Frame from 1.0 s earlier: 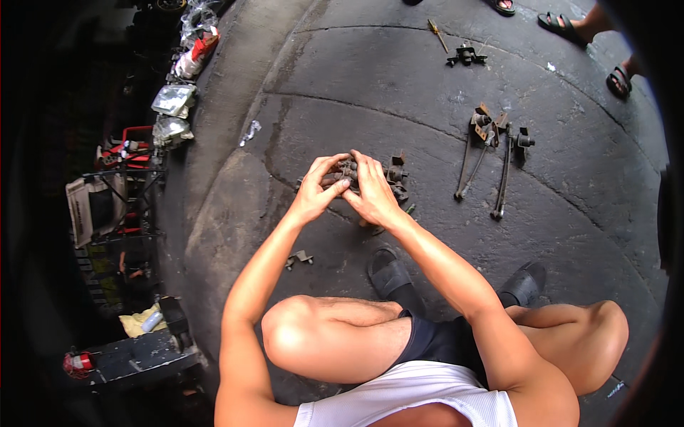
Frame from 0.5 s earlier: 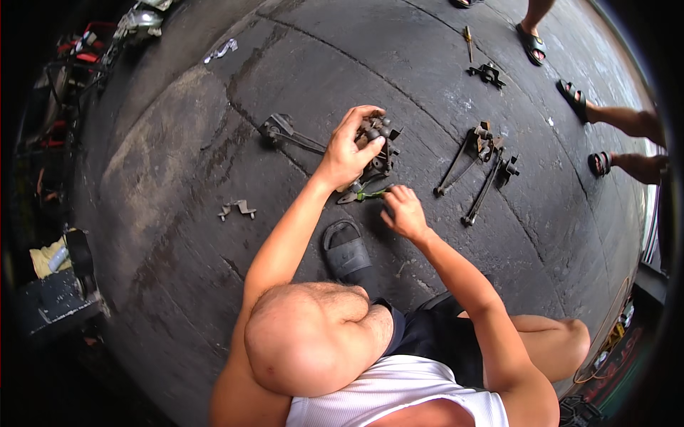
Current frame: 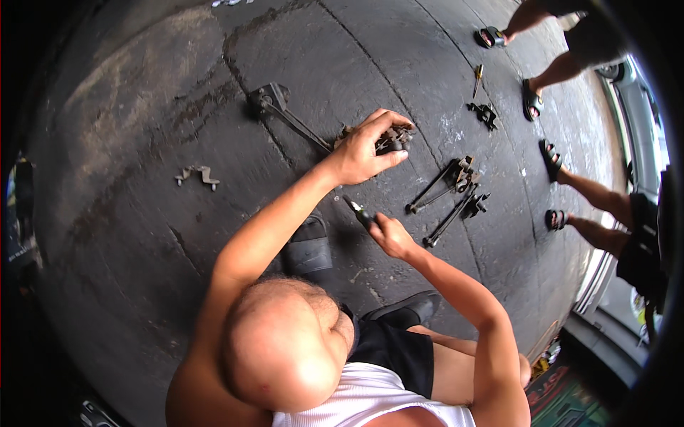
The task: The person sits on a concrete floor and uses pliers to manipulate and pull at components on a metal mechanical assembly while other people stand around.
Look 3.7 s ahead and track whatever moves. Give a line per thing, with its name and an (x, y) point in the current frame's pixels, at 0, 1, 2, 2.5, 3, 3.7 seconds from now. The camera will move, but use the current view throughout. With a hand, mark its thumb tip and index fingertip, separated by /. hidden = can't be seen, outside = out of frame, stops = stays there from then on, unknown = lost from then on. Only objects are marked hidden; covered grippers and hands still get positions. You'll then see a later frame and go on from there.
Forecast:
green-handled pliers: (362, 216) (451, 152) (455, 133) (454, 132) (464, 154) (460, 174)
rusty metal linkage assembly: (387, 141) (389, 145) (396, 137) (399, 150) (408, 158) (415, 165)
left hand: (403, 154)/(406, 127) (415, 151)/(415, 123) (424, 147)/(410, 106) (423, 165)/(418, 130) (430, 173)/(426, 141) (433, 177)/(429, 144)
right hand: (370, 226)/(375, 224) (470, 179)/(479, 169) (488, 160)/(477, 136) (485, 123)/(459, 102) (501, 174)/(498, 159) (485, 187)/(490, 206)

